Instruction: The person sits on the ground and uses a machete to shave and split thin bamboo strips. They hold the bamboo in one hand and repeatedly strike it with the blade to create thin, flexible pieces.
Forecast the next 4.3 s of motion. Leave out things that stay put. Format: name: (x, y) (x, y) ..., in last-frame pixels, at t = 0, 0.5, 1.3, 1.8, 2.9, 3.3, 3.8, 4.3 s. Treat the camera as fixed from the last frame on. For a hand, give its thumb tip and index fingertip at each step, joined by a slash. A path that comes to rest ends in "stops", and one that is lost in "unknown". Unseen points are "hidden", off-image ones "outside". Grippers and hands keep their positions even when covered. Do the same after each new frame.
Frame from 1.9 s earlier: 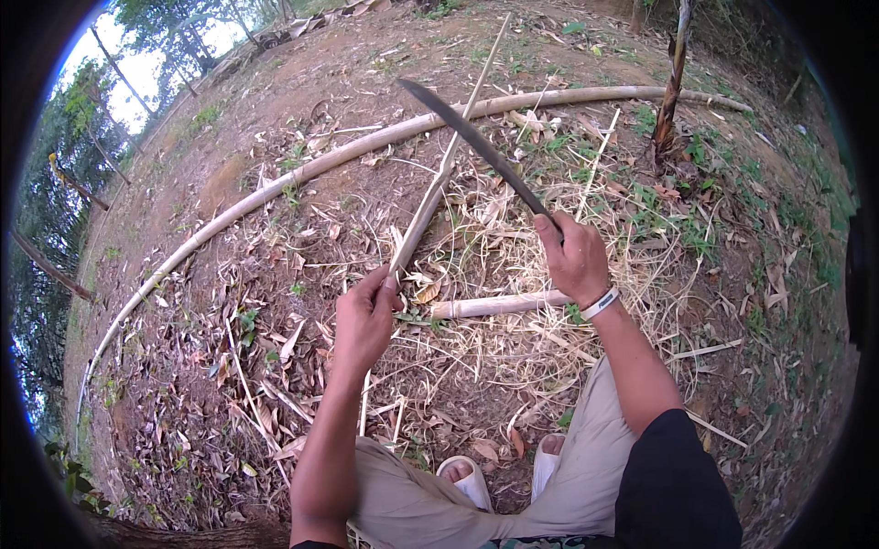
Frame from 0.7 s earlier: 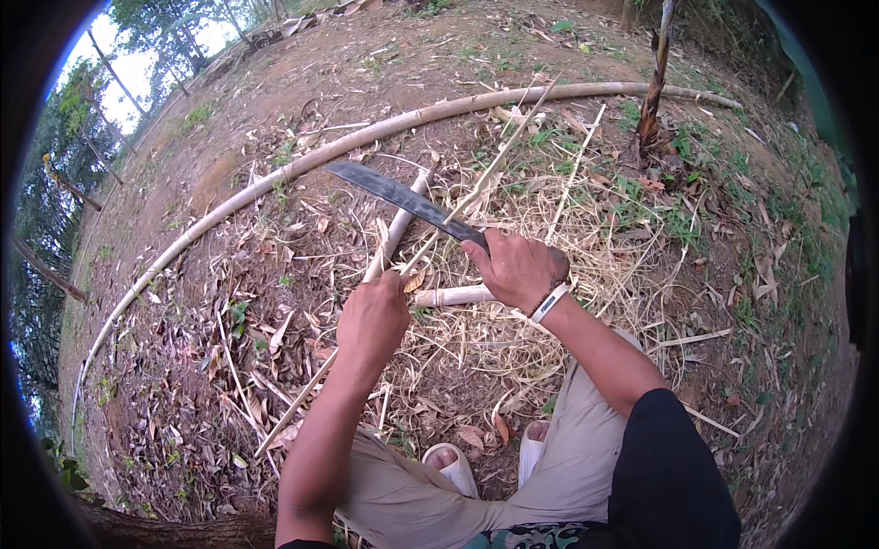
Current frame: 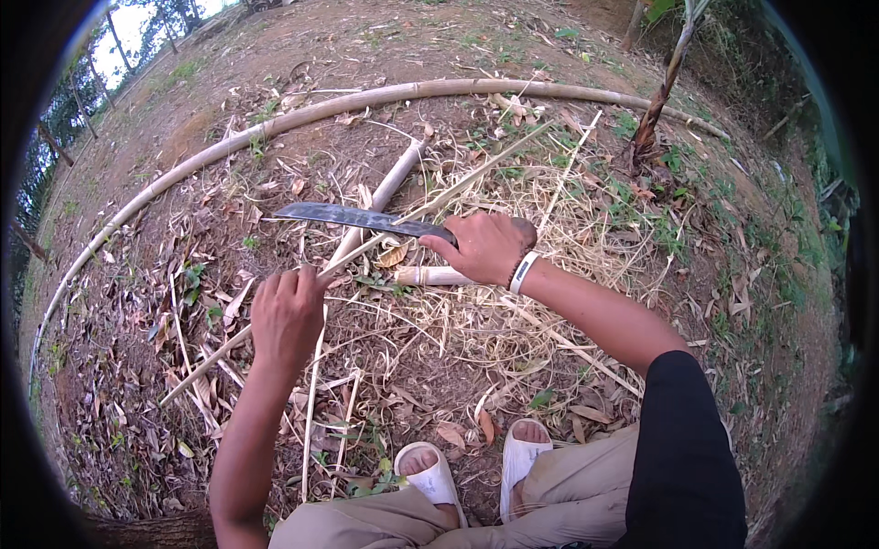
machete: (398, 225) (390, 239) (563, 278) (510, 307) (465, 303) (463, 288) (373, 324) (406, 292)
thin bamboo strip: (374, 242) (354, 243) (438, 276) (537, 263) (443, 344) (416, 349) (320, 370) (343, 373)
left hand: (322, 280)/(304, 285) (235, 308)/(218, 312) (191, 423)/(171, 414) (398, 422)/(400, 398) (428, 369)/(433, 385) (391, 366)/(397, 347) (223, 495)/(252, 437) (240, 490)/(275, 446)
right hand: (423, 242)/(457, 244) (402, 253)/(434, 258) (594, 315)/(618, 311) (545, 332)/(571, 313) (488, 321)/(510, 322) (494, 313)/(515, 322) (417, 354)/(445, 350) (433, 318)/(442, 353)

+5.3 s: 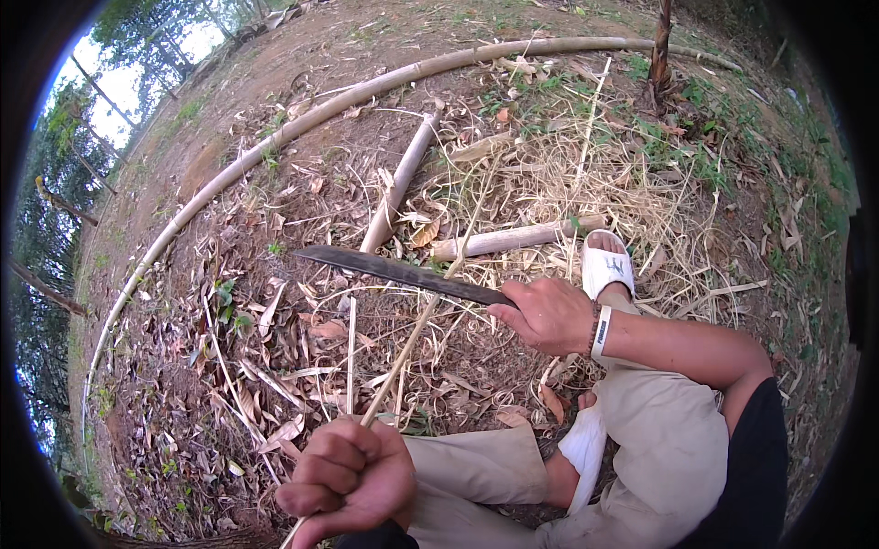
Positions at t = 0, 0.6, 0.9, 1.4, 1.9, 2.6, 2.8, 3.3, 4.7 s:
machete: (446, 285) (526, 230) (406, 339) (409, 363) (409, 360) (401, 334) (371, 412) (374, 302) (362, 317)
thin bamboo strip: (396, 371) (378, 373) (381, 369) (366, 382) (366, 382) (366, 365) (368, 387) (316, 353) (285, 336)
left hand: outside/(340, 494) outside/(314, 512) (290, 515)/(324, 489) outside/(320, 491) (284, 543)/(315, 488) (271, 509)/(304, 455) outside/(280, 526) (247, 417)/(226, 406) (269, 338)/(266, 335)
right hand: (491, 310)/(519, 306) (547, 257)/(561, 287) (476, 364)/(503, 353) (479, 376)/(505, 353) (480, 373)/(507, 360) (449, 358)/(485, 352) (442, 425)/(473, 389) (439, 340)/(463, 321) (445, 345)/(451, 325)

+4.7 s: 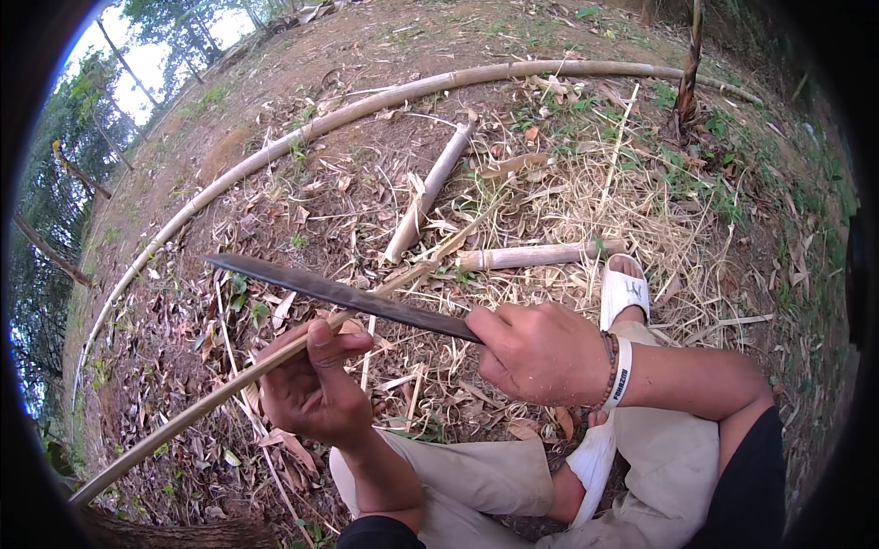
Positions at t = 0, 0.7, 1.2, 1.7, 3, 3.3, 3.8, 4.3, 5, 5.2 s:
machete: (405, 314) (435, 295) (467, 286) (441, 295) (485, 279) (481, 300) (442, 327) (427, 334) (446, 305) (467, 295)
thin bamboo strip: (330, 325) (375, 320) (386, 323) (355, 323) (398, 340) (383, 335) (359, 336) (344, 336) (342, 325) (360, 322)
left hand: (314, 325)/(308, 322) (333, 340)/(323, 335) (335, 341)/(331, 344) (307, 341)/(307, 342) (356, 367)/(340, 363) (335, 353)/(326, 352) (318, 353)/(310, 354) (304, 347)/(302, 354) (278, 344)/(277, 347) (300, 344)/(299, 350)
right hand: (485, 349)/(493, 330) (512, 328)/(516, 315) (529, 317)/(534, 306) (508, 334)/(516, 318) (537, 315)/(541, 305) (546, 328)/(550, 319) (519, 353)/(527, 334) (509, 353)/(514, 332) (509, 339)/(518, 325) (513, 339)/(522, 330)

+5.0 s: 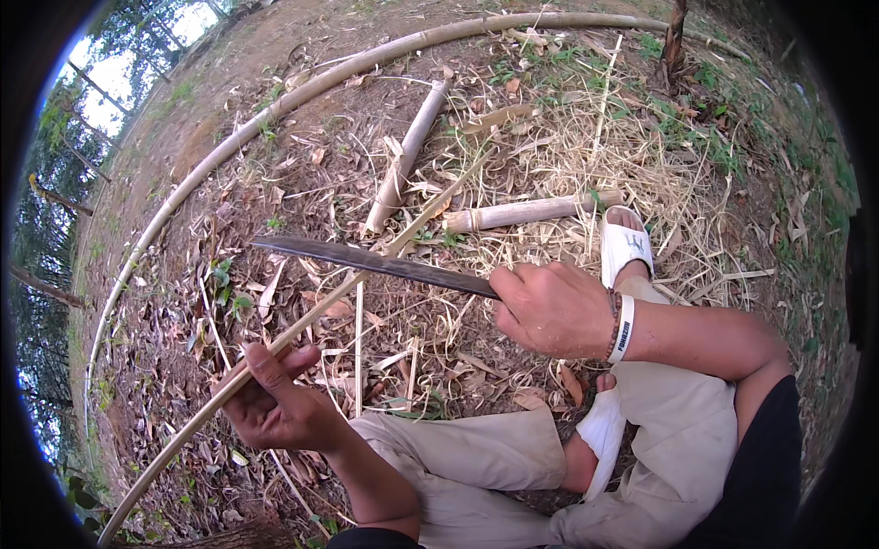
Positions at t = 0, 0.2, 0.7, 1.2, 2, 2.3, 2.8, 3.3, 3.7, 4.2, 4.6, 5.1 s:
machete: (433, 276) (455, 262) (440, 255) (434, 262) (405, 290) (481, 204) (423, 242) (353, 264) (391, 309) (409, 296) (419, 289) (439, 295)
thin bamboo strip: (316, 313) (335, 308) (330, 311) (333, 324) (327, 314) (360, 310) (304, 313) (76, 229) (89, 374) (92, 390) (97, 385) (142, 451)
left hand: (248, 345)/(249, 347) (269, 344)/(271, 348) (275, 338)/(275, 345) (263, 356)/(268, 362) (267, 340)/(267, 345) (286, 350)/(284, 352) (149, 406)/(151, 397) unknown
right hand: (507, 308)/(516, 291) (511, 309)/(521, 298) (492, 305)/(494, 287) (504, 291)/(518, 282) (490, 313)/(491, 293) (521, 245)/(526, 233) (487, 275)/(498, 267) (426, 327)/(446, 316) (450, 356)/(462, 344) (455, 331)/(467, 325) (464, 323)/(474, 320) (484, 316)/(493, 313)

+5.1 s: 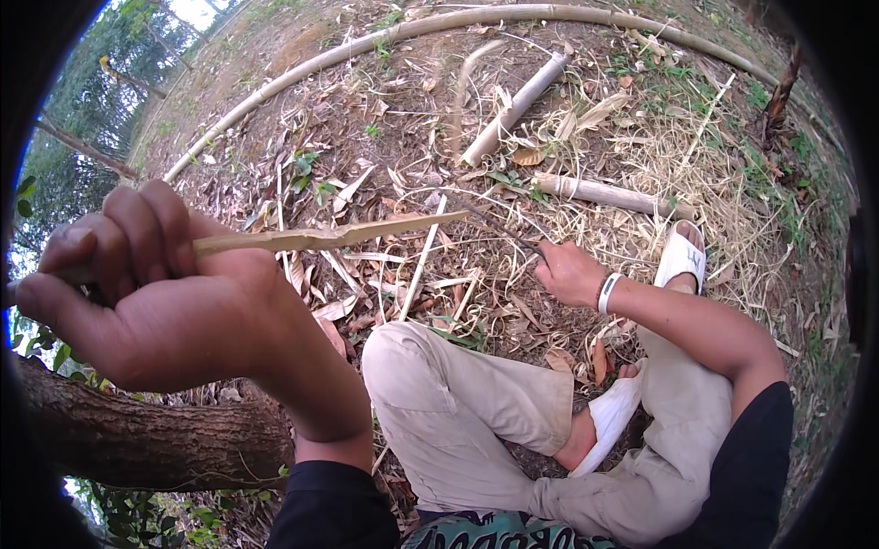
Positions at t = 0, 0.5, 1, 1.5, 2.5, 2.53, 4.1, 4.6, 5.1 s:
machete: (511, 235) (505, 239) (548, 240) (533, 225) (471, 286) (475, 269) (508, 279) (500, 245) (492, 213)
thin bamboo strip: (240, 242) (286, 318) (255, 273) (298, 272) (410, 304) (404, 305) hidden hidden (517, 223)
left hand: (44, 270)/(94, 264) (90, 410)/(130, 381) (80, 324)/(111, 294) (112, 417)/(159, 361) (268, 477)/(323, 410) (265, 476)/(320, 411) unknown
right hand: (545, 266)/(553, 267) (547, 268)/(553, 264) (569, 273)/(579, 277) (562, 266)/(574, 273) (539, 330)/(546, 311) (536, 320)/(544, 302) (517, 298)/(527, 279) (516, 305)/(525, 285) (546, 278)/(556, 262)

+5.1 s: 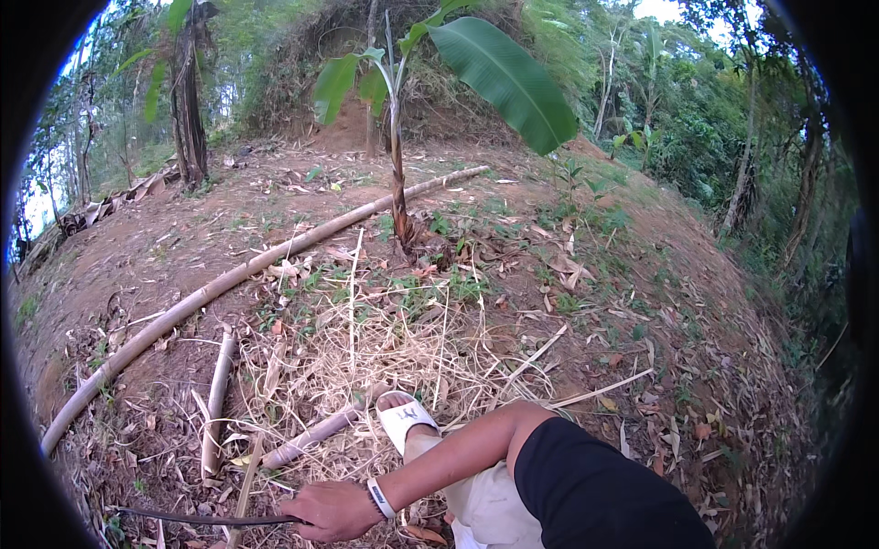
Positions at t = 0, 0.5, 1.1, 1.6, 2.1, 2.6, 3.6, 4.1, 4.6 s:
machete: (240, 520) (275, 504) (274, 542) (273, 548) (273, 501) (278, 538) (282, 509) (276, 530) (284, 537)
thin bamboo strip: (238, 528) outside outside outside outside outside outside outside outside
right hand: (308, 535)/(306, 519) (320, 522)/(315, 508) (330, 529)/(325, 519) (341, 536)/(336, 525) (330, 511)/(332, 503) (323, 516)/(345, 505) (320, 495)/(345, 490) (324, 530)/(347, 520) (323, 536)/(346, 527)

